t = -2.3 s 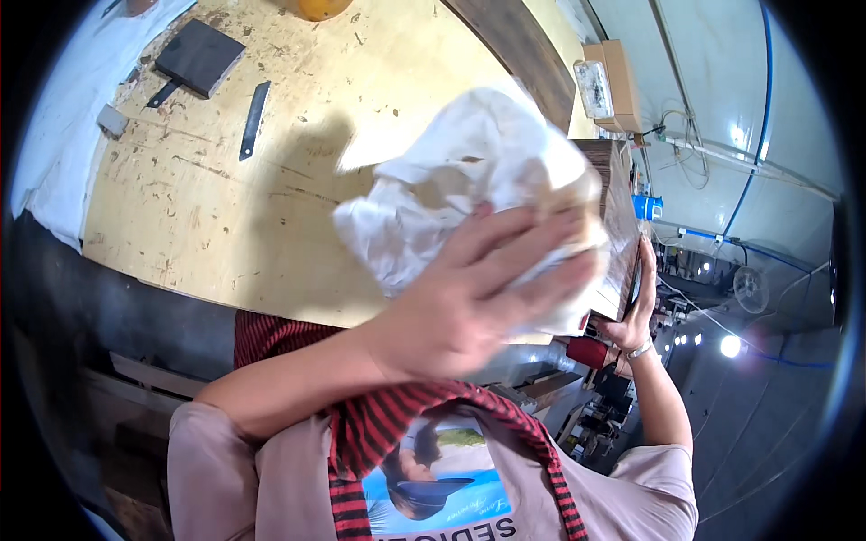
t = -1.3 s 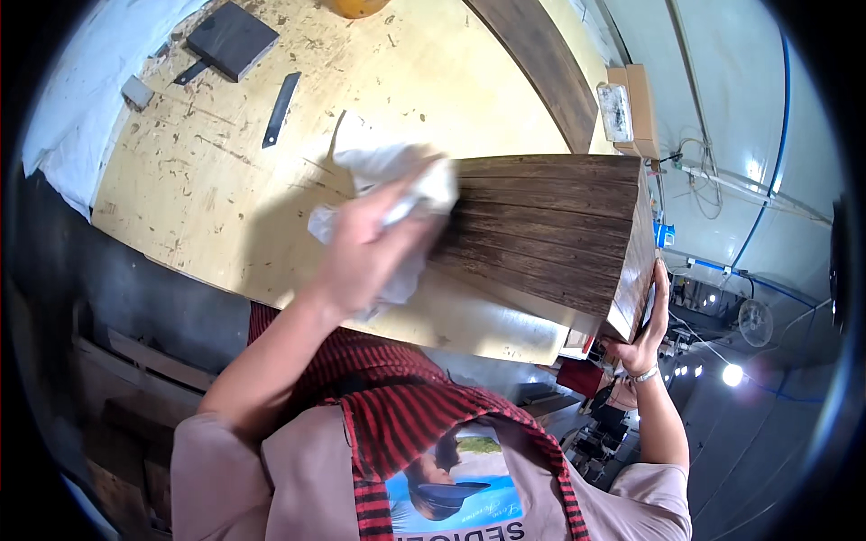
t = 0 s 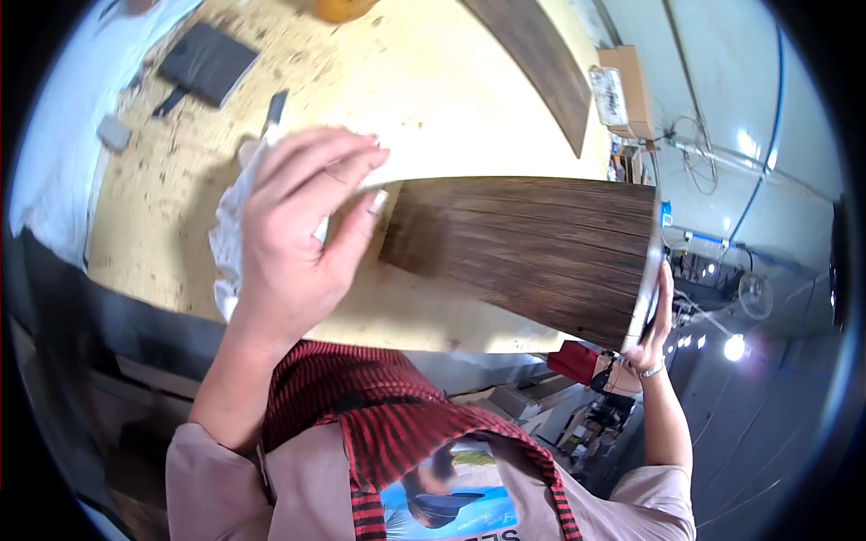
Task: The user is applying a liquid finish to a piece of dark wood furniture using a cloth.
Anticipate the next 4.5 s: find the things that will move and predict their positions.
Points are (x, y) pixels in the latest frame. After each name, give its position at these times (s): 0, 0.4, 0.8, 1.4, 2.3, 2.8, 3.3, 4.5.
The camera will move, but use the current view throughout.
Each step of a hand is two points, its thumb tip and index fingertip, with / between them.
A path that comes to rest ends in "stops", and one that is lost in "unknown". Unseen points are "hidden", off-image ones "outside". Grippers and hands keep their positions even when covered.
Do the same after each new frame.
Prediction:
stack of dark wood boards: (541, 254) (591, 277) (609, 285) (601, 280) (614, 306) (615, 315) (600, 296) (598, 292)
dark wood board: hidden hidden hidden hidden (597, 209) (585, 203) (592, 187) (612, 214)
left hand: (362, 198)/(378, 151) (619, 175)/(605, 171) (576, 127)/(571, 147) (603, 147)/(548, 133) (607, 116)/(594, 103) (594, 107)/(589, 93) (599, 120)/(605, 108) (618, 187)/(624, 170)
right hand: (621, 349)/(663, 267) (594, 333)/(649, 259) (589, 326)/(651, 257) (586, 324)/(646, 255) (598, 335)/(643, 271) (615, 343)/(642, 285) (603, 319)/(644, 262) (600, 322)/(638, 269)

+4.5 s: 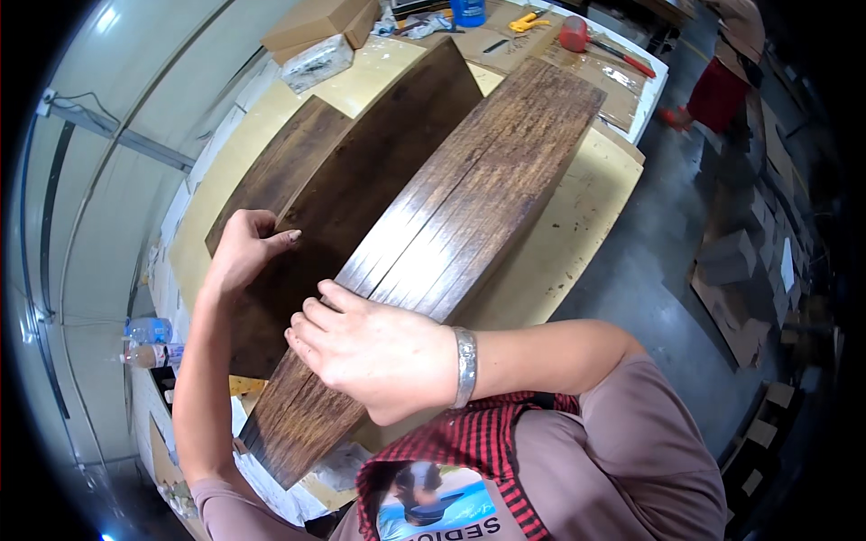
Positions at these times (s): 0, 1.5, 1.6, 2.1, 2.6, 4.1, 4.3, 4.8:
stack of dark wood boards: (426, 257) (393, 340) (386, 347) (385, 356) (415, 340) (450, 318) stops
dark wood board: (352, 189) (242, 228) (230, 231) (242, 246) (247, 271) (277, 263) (316, 258) (366, 259)
left hand: (295, 236)/(271, 247) (165, 255)/(160, 239) (159, 252)/(153, 234) (158, 262)/(148, 248) (154, 276)/(150, 269) (246, 253)/(244, 242) (283, 285)/(278, 275) (326, 324)/(319, 314)
right hand: (362, 384)/(304, 330) (387, 382)/(318, 341) (394, 383)/(321, 340) (402, 388)/(323, 338) (408, 404)/(329, 351) (403, 414)/(340, 362) (410, 419)/(335, 366) (394, 413)/(339, 367)

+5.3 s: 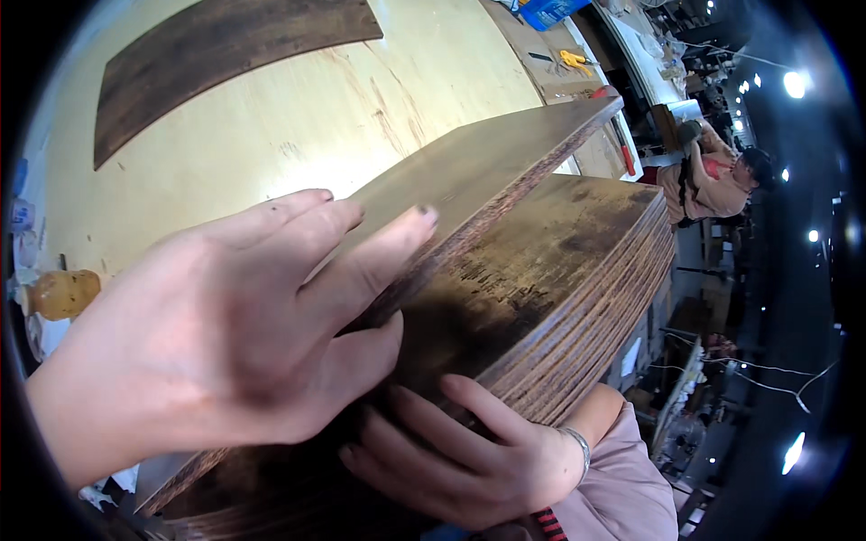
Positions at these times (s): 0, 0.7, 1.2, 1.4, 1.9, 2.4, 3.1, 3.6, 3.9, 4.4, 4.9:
stack of dark wood boards: (528, 318) (545, 316) (416, 272) (390, 236) (368, 177) (355, 175) (351, 218) (371, 234) (393, 255) (412, 254) (323, 353)
dark wood board: (419, 223) (445, 196) (339, 152) (334, 109) (337, 41) (323, 33) (282, 48) (318, 78) (357, 111) (344, 158) (302, 190)
left hand: (338, 326)/(422, 283) (361, 290)/(387, 231) (222, 236)/(281, 104) (230, 219)/(249, 155) (214, 154)/(230, 148) (172, 194)/(197, 115) (173, 255)/(165, 189) (186, 219)/(177, 168) (241, 214)/(188, 240) (315, 220)/(285, 220) unknown
right hand: (410, 475)/(363, 442) (401, 470)/(344, 447) (344, 433)/(276, 328) (331, 403)/(263, 295) (290, 346)/(248, 268) (275, 393)/(212, 260) (472, 151)/(436, 83) (463, 270)/(486, 135) (485, 310)/(509, 190) (487, 313)/(503, 184) (523, 317)/(525, 189)

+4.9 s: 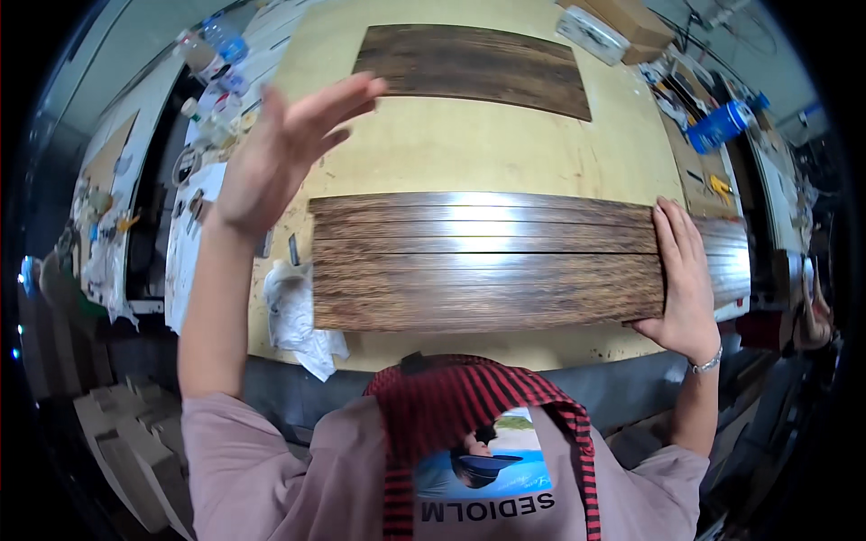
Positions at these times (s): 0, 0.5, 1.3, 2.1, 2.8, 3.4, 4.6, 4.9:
stack of dark wood boards: (521, 264) (449, 271) (410, 271) (410, 271) (410, 271) (410, 271) (410, 271) (411, 280)
dark wood board: (521, 199) (521, 199) (521, 199) (521, 199) (474, 210) (391, 217) (400, 208) (405, 199)
left hand: (273, 83)/(379, 86) (287, 284)/(334, 190) (287, 262)/(319, 222) (331, 254)/(344, 233) (379, 211)/(412, 215) (358, 211)/(375, 199) (383, 214)/(407, 208) (385, 210)/(408, 203)
right hand: (638, 314)/(659, 210) (646, 324)/(666, 207) (682, 316)/(690, 202) (680, 294)/(712, 195) (654, 290)/(687, 189) (649, 300)/(690, 192) (655, 303)/(683, 194) (651, 305)/(678, 196)

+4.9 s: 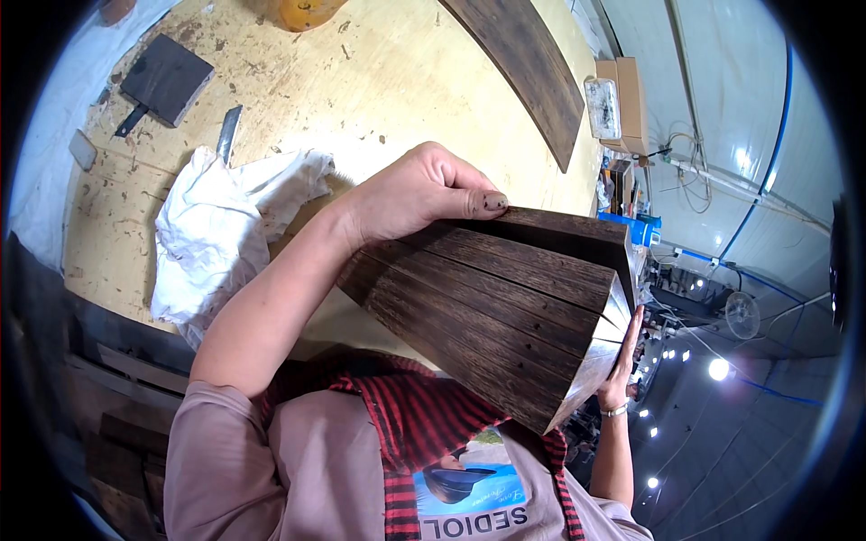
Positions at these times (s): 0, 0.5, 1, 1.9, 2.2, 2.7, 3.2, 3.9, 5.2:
stack of dark wood boards: (507, 322) (513, 331) (531, 345) (496, 363) (490, 363) (487, 357) (490, 353) (499, 349) (521, 301)
dark wood board: (541, 225) (559, 234) (568, 219) (475, 184) (471, 181) (465, 175) (455, 213) (474, 259) (534, 241)
left hand: (501, 211)/(507, 208) (473, 223)/(481, 204) (483, 151)/(485, 139) (415, 68)/(405, 72) (409, 69)/(394, 74) (406, 36)/(382, 43) (378, 69)/(340, 79) (365, 155)/(318, 175) (404, 229)/(451, 170)
right hand: (585, 364)/(636, 312) (573, 368)/(623, 317) (572, 368)/(618, 320) (557, 401)/(592, 361) (554, 402)/(590, 362) (555, 402)/(591, 362) (563, 400)/(601, 353) (574, 393)/(609, 343) (578, 374)/(633, 314)

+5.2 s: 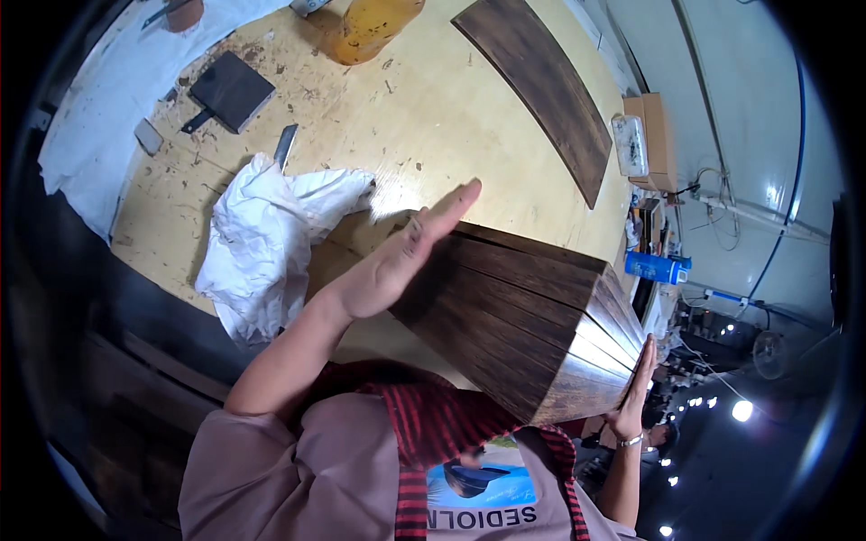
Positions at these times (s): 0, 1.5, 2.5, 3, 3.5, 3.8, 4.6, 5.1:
white cloth: (264, 241) (264, 241) (517, 278) (462, 260) (474, 267) (400, 204) (384, 181) (375, 174)
stack of dark wood boards: (541, 325) (537, 307) stops
left hand: (428, 228)/(473, 190) (310, 202)/(316, 164) (511, 349)/(584, 323) (450, 292)/(494, 266) (496, 310)/(539, 305) (407, 200)/(413, 172) (352, 110)/(346, 98) (392, 53)/outside
right hand: (594, 400)/(650, 340) (601, 396)/(653, 342) (609, 381)/(656, 334) (614, 374)/(653, 333) (609, 376)/(654, 332) (606, 377)/(651, 332) (594, 382)/(646, 327) (595, 383)/(646, 328)

